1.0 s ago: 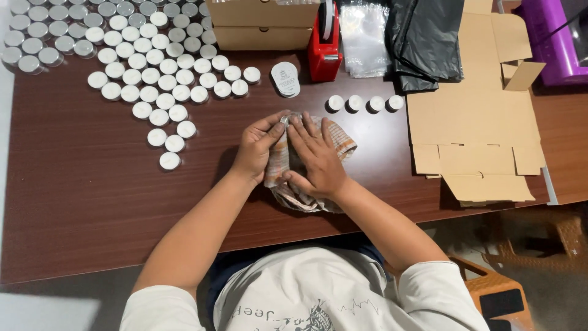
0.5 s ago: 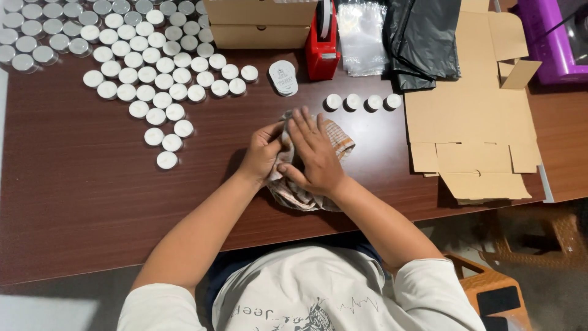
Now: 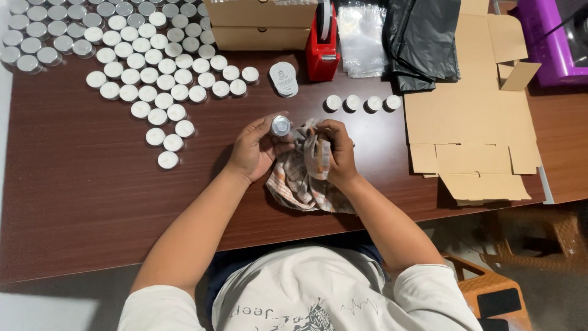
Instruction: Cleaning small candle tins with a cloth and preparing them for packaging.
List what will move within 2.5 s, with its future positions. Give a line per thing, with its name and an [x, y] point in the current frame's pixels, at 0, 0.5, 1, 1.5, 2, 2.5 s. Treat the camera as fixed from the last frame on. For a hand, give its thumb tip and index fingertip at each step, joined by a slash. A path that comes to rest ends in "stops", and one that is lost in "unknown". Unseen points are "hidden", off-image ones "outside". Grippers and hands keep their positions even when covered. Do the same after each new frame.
small silver candle tin: [280, 126] [277, 133] [285, 138] [290, 139] hidden hidden
left hand: [270, 118]/[283, 114] [262, 113]/[291, 129] [274, 124]/[294, 140] [288, 130]/[297, 142] [284, 129]/[293, 151] [284, 129]/[302, 147]
right hand: [323, 137]/[316, 127] [304, 142]/[308, 130] [306, 139]/[298, 129] [301, 142]/[290, 136] [294, 150]/[285, 146] [292, 154]/[281, 149]

